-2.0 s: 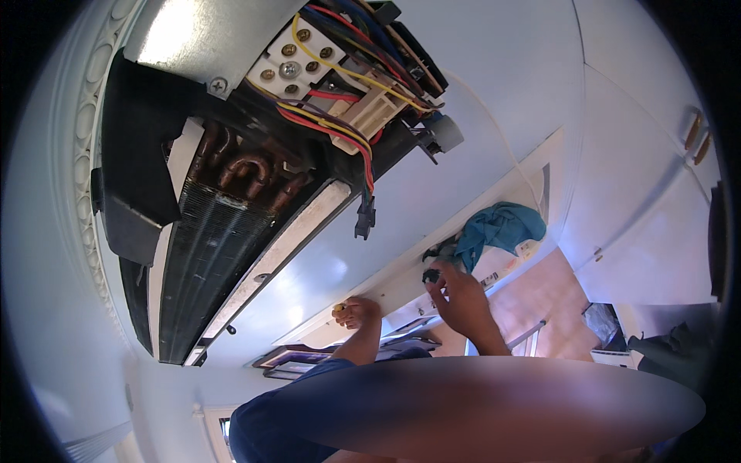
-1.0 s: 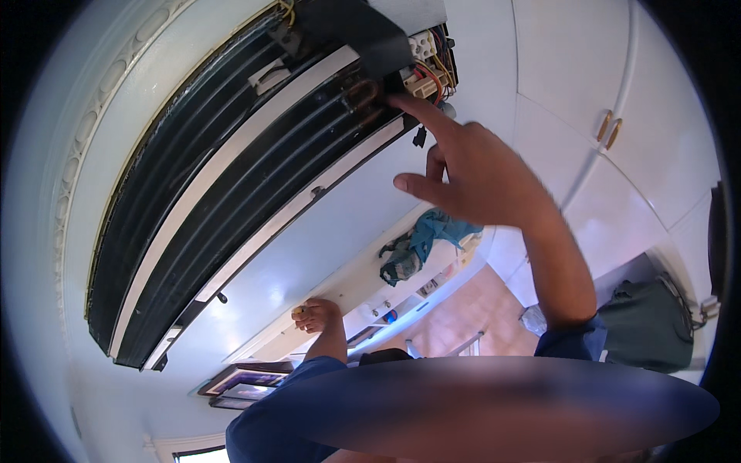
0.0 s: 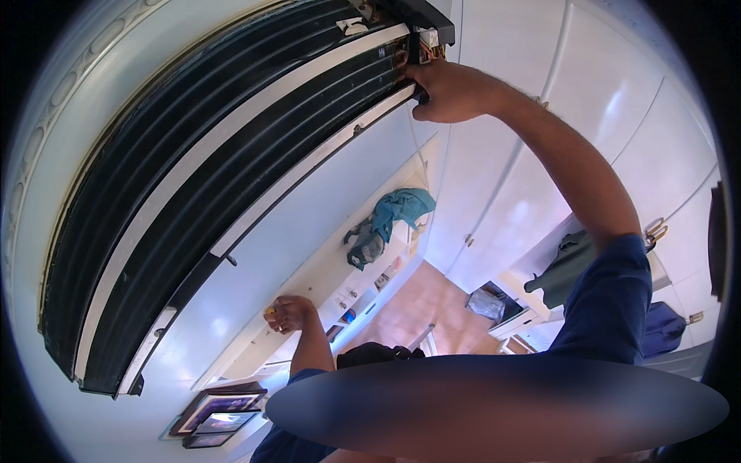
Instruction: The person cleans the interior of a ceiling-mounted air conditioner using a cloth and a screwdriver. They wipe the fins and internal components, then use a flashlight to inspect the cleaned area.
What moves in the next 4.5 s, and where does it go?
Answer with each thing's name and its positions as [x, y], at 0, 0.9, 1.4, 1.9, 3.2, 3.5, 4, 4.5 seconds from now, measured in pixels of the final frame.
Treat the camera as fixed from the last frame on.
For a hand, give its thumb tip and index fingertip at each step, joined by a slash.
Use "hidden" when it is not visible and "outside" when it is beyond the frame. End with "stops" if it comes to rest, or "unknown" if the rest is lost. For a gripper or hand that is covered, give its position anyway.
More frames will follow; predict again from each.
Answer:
left hand: [276, 301]/[264, 315] [277, 298]/[265, 311] [279, 298]/[269, 307] [274, 300]/[259, 315] [371, 437]/[370, 438] [326, 422]/[322, 424] [323, 376]/[317, 373] [346, 383]/[340, 378]
right hand: [424, 107]/[401, 79] [421, 111]/[404, 70] [511, 181]/[481, 123] [448, 362]/[451, 361] [444, 334]/[447, 328] [442, 341]/[446, 337] [445, 366]/[446, 367] [432, 391]/[442, 386]

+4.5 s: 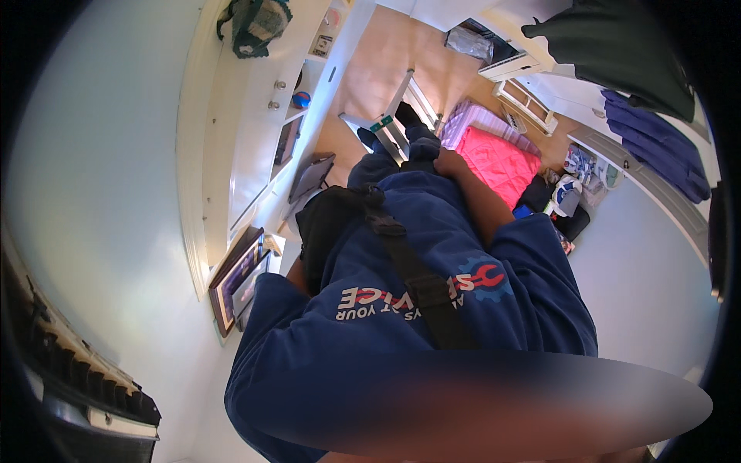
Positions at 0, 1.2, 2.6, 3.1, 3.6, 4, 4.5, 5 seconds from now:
teal cloth: outside outside outside outside outside outside [351, 26] [401, 165]
long black and yellow screwdriver: hidden hidden hidden hidden hidden hidden [534, 146] [586, 206]
small yellow and black screwdriver: hidden [235, 47] hidden [217, 67] stops
left hand: [332, 179]/[324, 176] [241, 51]/[225, 38] [252, 32]/[230, 19] outside outside outside outside outside
right hand: [433, 161]/[443, 151] [473, 142]/[467, 142] [480, 159]/[486, 158] [491, 202]/[495, 208] [491, 222]/[491, 232] [469, 181]/[477, 169] [533, 168]/[534, 156] [578, 233]/[604, 188]

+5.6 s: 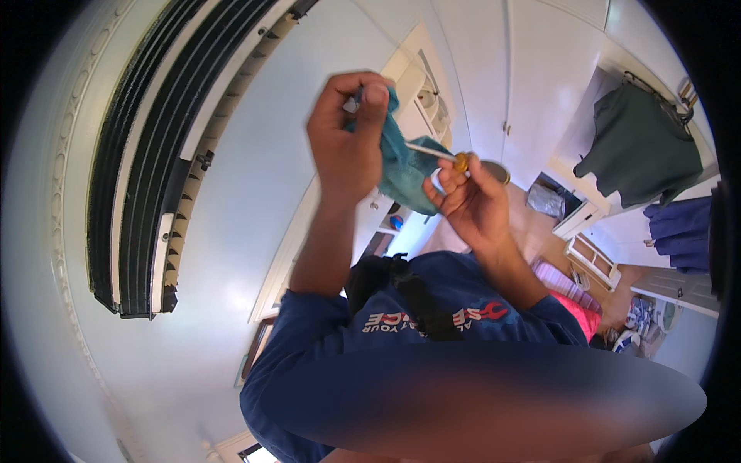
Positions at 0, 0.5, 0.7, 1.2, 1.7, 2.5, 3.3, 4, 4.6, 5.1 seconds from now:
teal cloth: [404, 164] [431, 158] [450, 144] outside outside outside outside outside outside outside
long black and yellow screwdriver: [461, 162] [490, 177] [499, 152] outside outside outside outside outside outside outside
left hand: [372, 78]/[372, 75] [357, 52]/[372, 59] [406, 46]/[403, 40] [367, 11]/[342, 4] [381, 186]/[366, 169] [390, 221]/[382, 205] [325, 34]/[271, 12] [292, 46]/[286, 22] [291, 37]/[290, 22] [287, 41]/[288, 17]
right hand: [478, 159]/[465, 157] [498, 192]/[482, 144] [493, 164]/[482, 128] outside outside outside outside outside outside outside

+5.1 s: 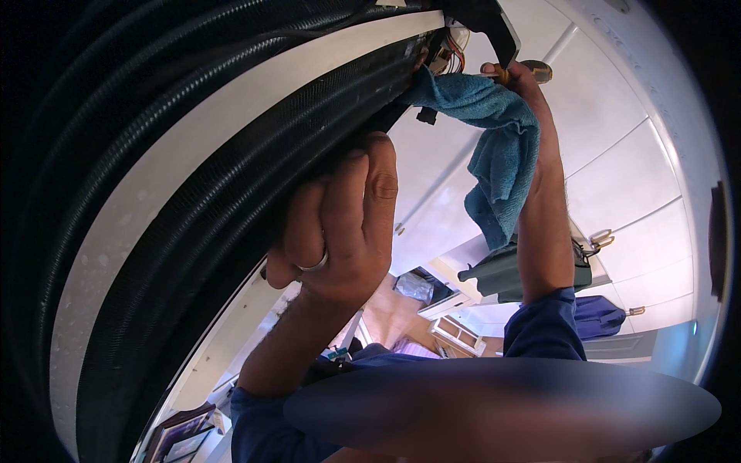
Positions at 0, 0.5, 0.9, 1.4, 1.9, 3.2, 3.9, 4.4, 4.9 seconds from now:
teal cloth: [498, 133] [562, 222] [474, 290] [420, 293] [414, 271] [502, 151] [479, 146] [473, 152] [540, 203]
long black and yellow screwdriver: [500, 74] [614, 190] [498, 257] [423, 263] [407, 240] [498, 97] [471, 80] [482, 57] [580, 131]
left hand: [338, 172]/[372, 141] [337, 177]/[366, 139] [337, 176]/[333, 135] [335, 141]/[346, 109] [309, 154]/[346, 119] [307, 158]/[347, 119] [317, 149]/[356, 114] [314, 138]/[353, 106] [314, 127]/[353, 100]
right hand: [517, 59]/[493, 65] [645, 199]/[622, 183] [510, 249]/[496, 253] [427, 255]/[420, 261] [413, 233]/[404, 238] [486, 116]/[505, 89] [465, 92]/[478, 68] [476, 72]/[465, 70] [598, 132]/[575, 126]

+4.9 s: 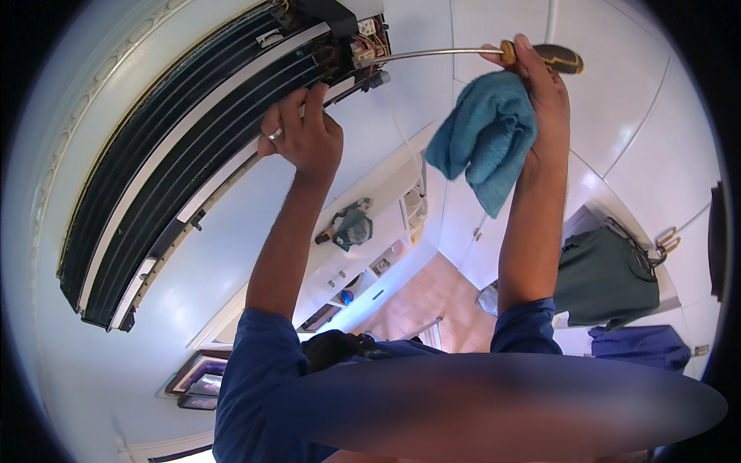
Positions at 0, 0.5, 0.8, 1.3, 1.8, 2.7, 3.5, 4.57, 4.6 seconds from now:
teal cloth: [486, 137] [469, 263] [422, 333] [415, 323] [296, 303] [261, 333] [275, 306] [371, 219] [373, 215]
long black and yellow screwdriver: [502, 52] [493, 197] [419, 290] [428, 285] [413, 287] [333, 349] [310, 365] [403, 282] [401, 277]
left hand: [309, 111]/[323, 90] [383, 201]/[369, 159] [388, 323]/[391, 288] [329, 314]/[333, 309] [268, 274]/[277, 268] [247, 286]/[236, 266] [276, 327]/[282, 294] [355, 213]/[375, 201] [349, 203]/[380, 193]
right hand: [517, 41]/[504, 51] [511, 187]/[495, 193] [430, 275]/[423, 279] [441, 270]/[427, 279] [432, 277]/[413, 275] [334, 370]/[333, 356] [300, 369]/[288, 379] [381, 311]/[396, 270] [379, 300]/[389, 264]

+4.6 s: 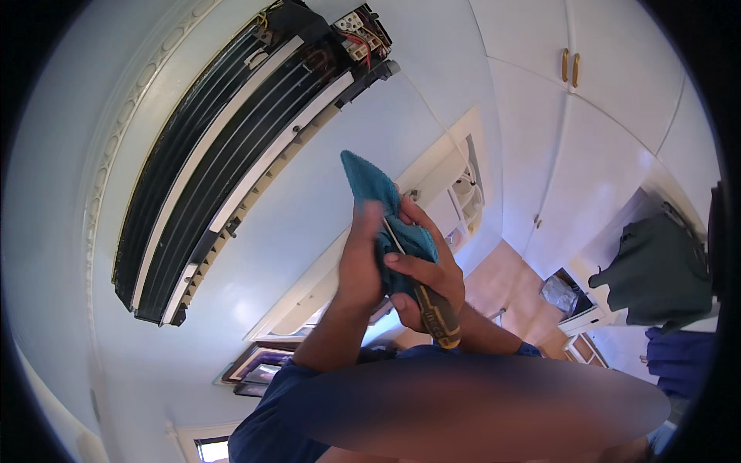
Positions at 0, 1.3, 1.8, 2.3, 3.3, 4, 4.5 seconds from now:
teal cloth: [382, 211] [401, 79] [369, 67] [389, 62] [370, 80] [349, 79] [375, 63]
long black and yellow screwdriver: [413, 275] [448, 67] [367, 21] [389, 8] [369, 43] [358, 53] [374, 15]
left hand: [356, 201]/[394, 186] [334, 112]/[337, 88] [346, 103]/[344, 82] [356, 95]/[351, 77] [356, 94]/[355, 73] stops
right hand: [391, 298]/[397, 262] [454, 79]/[441, 54] [370, 26]/[358, 26] [385, 5]/[376, 17] [367, 49]/[354, 45] [355, 26]/[374, 25] outside

